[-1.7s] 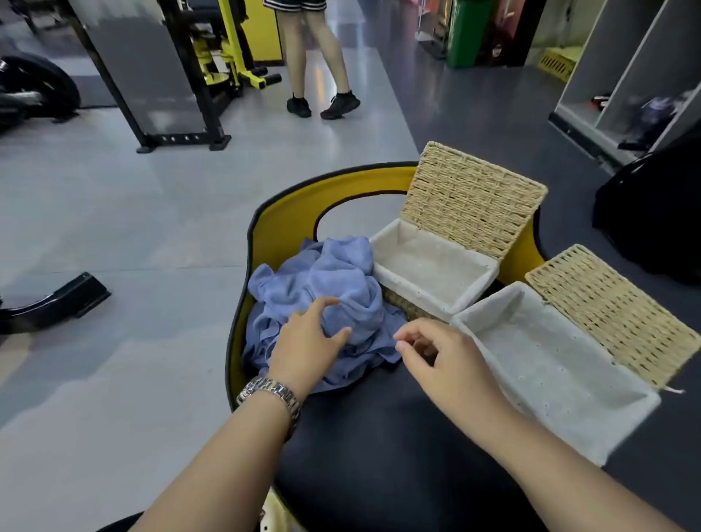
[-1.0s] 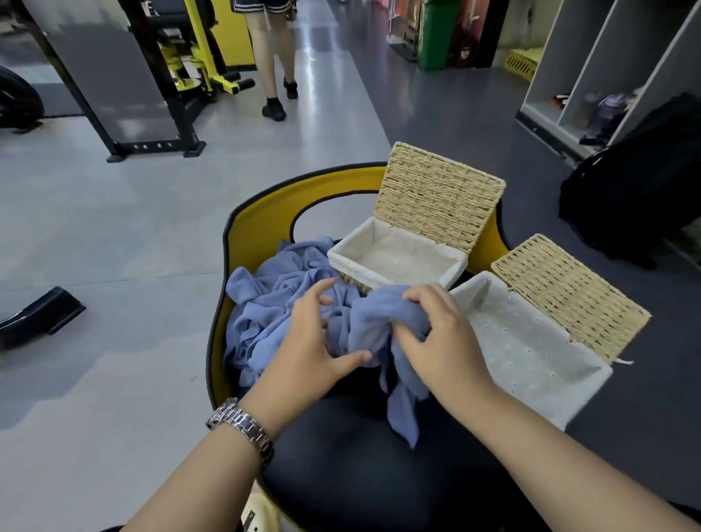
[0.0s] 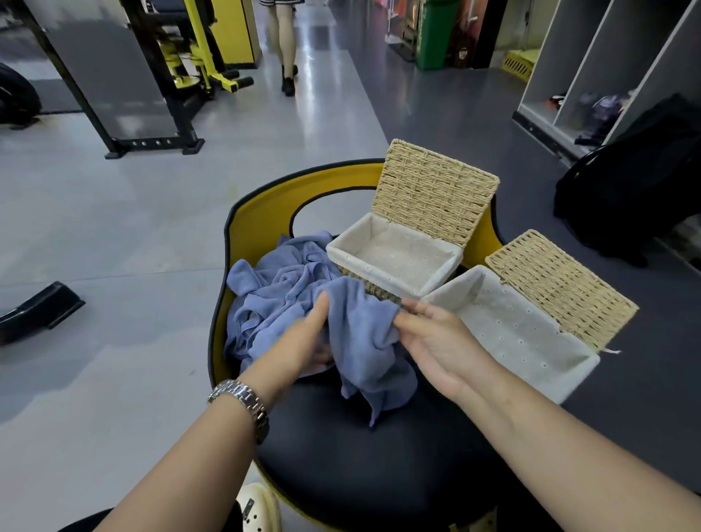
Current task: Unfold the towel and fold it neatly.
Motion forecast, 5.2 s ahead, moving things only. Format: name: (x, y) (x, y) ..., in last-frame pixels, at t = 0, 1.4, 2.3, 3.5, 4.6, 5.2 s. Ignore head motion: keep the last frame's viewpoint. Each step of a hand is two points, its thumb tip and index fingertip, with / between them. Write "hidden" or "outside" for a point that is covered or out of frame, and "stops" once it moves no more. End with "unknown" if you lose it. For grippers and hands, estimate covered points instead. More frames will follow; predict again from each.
blue towel: (366, 342) (382, 311) (364, 320) (366, 336) (387, 372) (357, 349)
left hand: (335, 288)/(339, 321) (292, 271)/(297, 262) (262, 271)/(265, 260) (246, 289)/(254, 263) (177, 328)/(177, 331) (253, 278)/(251, 281)
right hand: (387, 315)/(384, 304) (453, 270)/(455, 243) (480, 276)/(485, 257) (486, 293)/(476, 294) (578, 286)/(571, 290) (449, 271)/(447, 275)

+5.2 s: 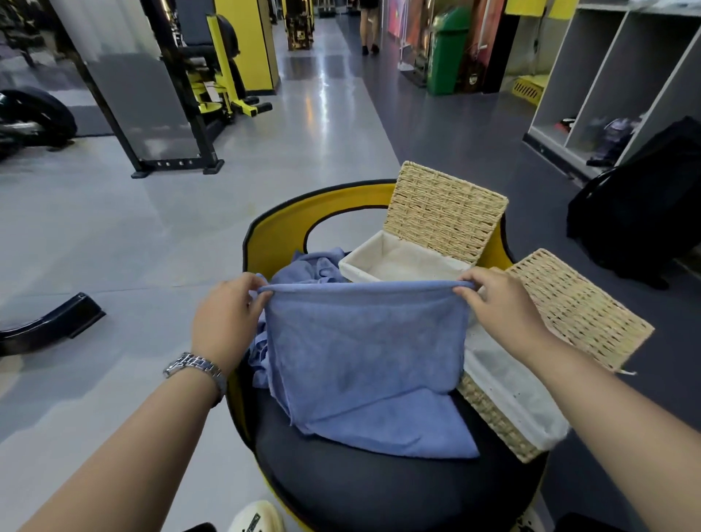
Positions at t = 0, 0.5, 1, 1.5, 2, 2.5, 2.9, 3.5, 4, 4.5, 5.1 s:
blue towel: (367, 362) (385, 375) outside (366, 428) (357, 408) (363, 440) (364, 439) (367, 441) (360, 431) (354, 431) (383, 450)
left hand: (269, 290)/(267, 293) (234, 308)/(235, 310) outside (247, 312)/(252, 310) (252, 331)/(261, 327) (247, 481)/(258, 473) (240, 518)/(258, 501) (287, 388)/(277, 376) (270, 378)/(257, 386) (282, 391)/(266, 383) (350, 399)/(341, 398)
right hand: (458, 287)/(455, 290) (521, 296)/(513, 294) unknown

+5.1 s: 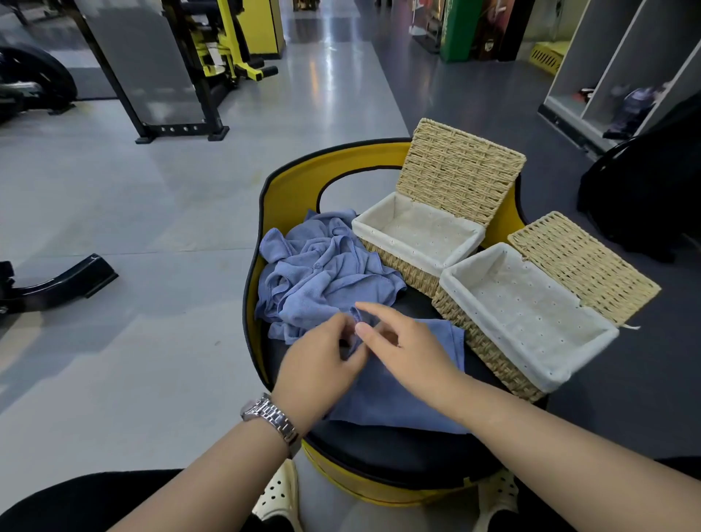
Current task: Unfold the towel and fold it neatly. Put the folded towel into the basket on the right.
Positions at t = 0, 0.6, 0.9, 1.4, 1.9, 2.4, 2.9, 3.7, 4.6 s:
blue towel: (400, 384) (423, 368) (423, 370) (406, 410) (403, 394) (391, 383) (394, 390) (396, 394) (507, 264)
left hand: (369, 339)/(360, 338) (385, 387)/(405, 389) (397, 381)/(405, 379) (382, 362)/(378, 337) (370, 367)/(369, 350) (323, 364)/(350, 366) (368, 394)/(363, 347) (370, 421)/(369, 378) (494, 275)/(474, 255)
right hand: (356, 327)/(353, 302) (459, 326)/(458, 330) (461, 353)/(451, 346) (421, 361)/(418, 341) (440, 359)/(440, 352) (458, 389)/(432, 389) (425, 404)/(422, 337) (435, 389)/(410, 374) (527, 267)/(520, 263)

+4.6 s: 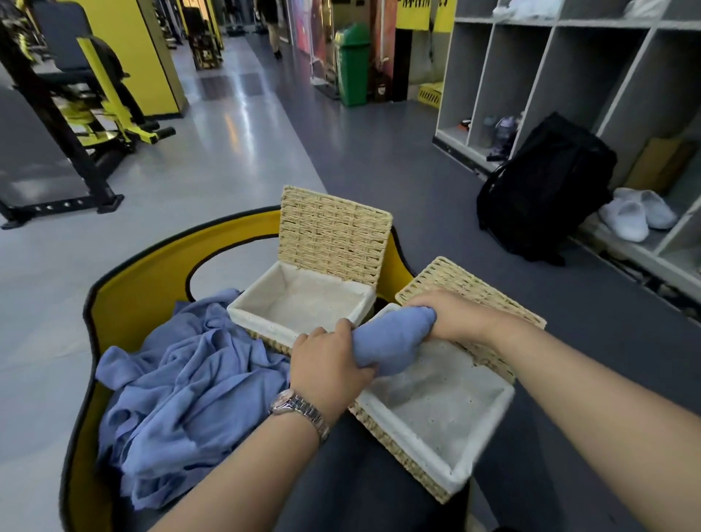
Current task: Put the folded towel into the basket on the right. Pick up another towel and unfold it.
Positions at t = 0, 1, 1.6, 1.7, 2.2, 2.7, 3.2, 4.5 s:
blue towel: (391, 338) (386, 358) (384, 361) (384, 362) (390, 353) stops
blue towel: (203, 417) (203, 417) (203, 417) (203, 417) (203, 417) (207, 405) (244, 420) (262, 468)
left hand: (377, 356)/(354, 334) (366, 356)/(351, 353) (359, 360)/(350, 362) (356, 362)/(348, 359) (177, 444)/(171, 428) (176, 439)/(165, 433) (224, 450)/(232, 448) (211, 448)/(187, 430)
right hand: (416, 332)/(410, 328) (416, 338)/(393, 335) (410, 337)/(394, 337) (414, 334)/(395, 336) (275, 444)/(275, 449) (246, 454)/(245, 443) (266, 409)/(267, 417) (297, 404)/(296, 401)

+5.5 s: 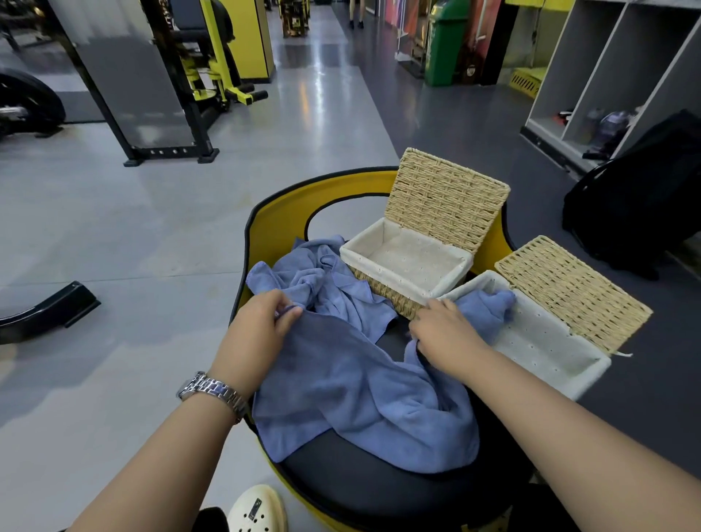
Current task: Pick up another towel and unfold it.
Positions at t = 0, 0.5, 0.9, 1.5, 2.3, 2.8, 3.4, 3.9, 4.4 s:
blue towel: (361, 395) (376, 373) (398, 333) (411, 354) (422, 366) (418, 369) (491, 374) (458, 321) (460, 321)
left hand: (297, 306)/(290, 316) (297, 276)/(295, 290) (236, 245)/(235, 278) (396, 297)/(389, 309) (401, 305)/(416, 290) (353, 313)/(377, 314) (442, 416)/(427, 414) (404, 376)/(411, 361) (412, 355)/(406, 326)
right hand: (421, 329)/(418, 332) (460, 272)/(491, 292) (555, 226)/(595, 257) (401, 293)/(418, 293) (400, 306)/(392, 301) (439, 291)/(435, 302) (496, 247)/(485, 252) (509, 230)/(503, 223) (525, 222)/(519, 216)

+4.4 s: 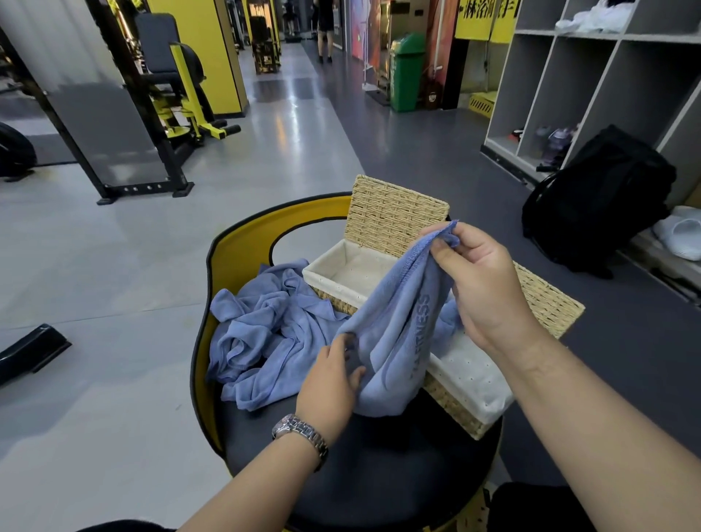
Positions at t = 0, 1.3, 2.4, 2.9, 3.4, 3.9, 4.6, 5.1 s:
blue towel: (396, 329) (368, 328) (376, 339) (389, 350) (349, 331) (347, 320) (336, 372) (331, 370)
left hand: (364, 366)/(358, 339) (250, 324)/(256, 327) (261, 352)/(244, 363) (261, 379)/(265, 376) (198, 322)/(217, 313) (188, 304)/(194, 299) (254, 307)/(257, 317) (279, 313)/(278, 314)
right hand: (429, 238)/(419, 234) (461, 257)/(455, 257) (463, 249)/(458, 248) (459, 249)/(454, 246) (455, 258)/(454, 255) (454, 258)/(449, 256) (397, 337)/(389, 327) (363, 321)/(357, 319)

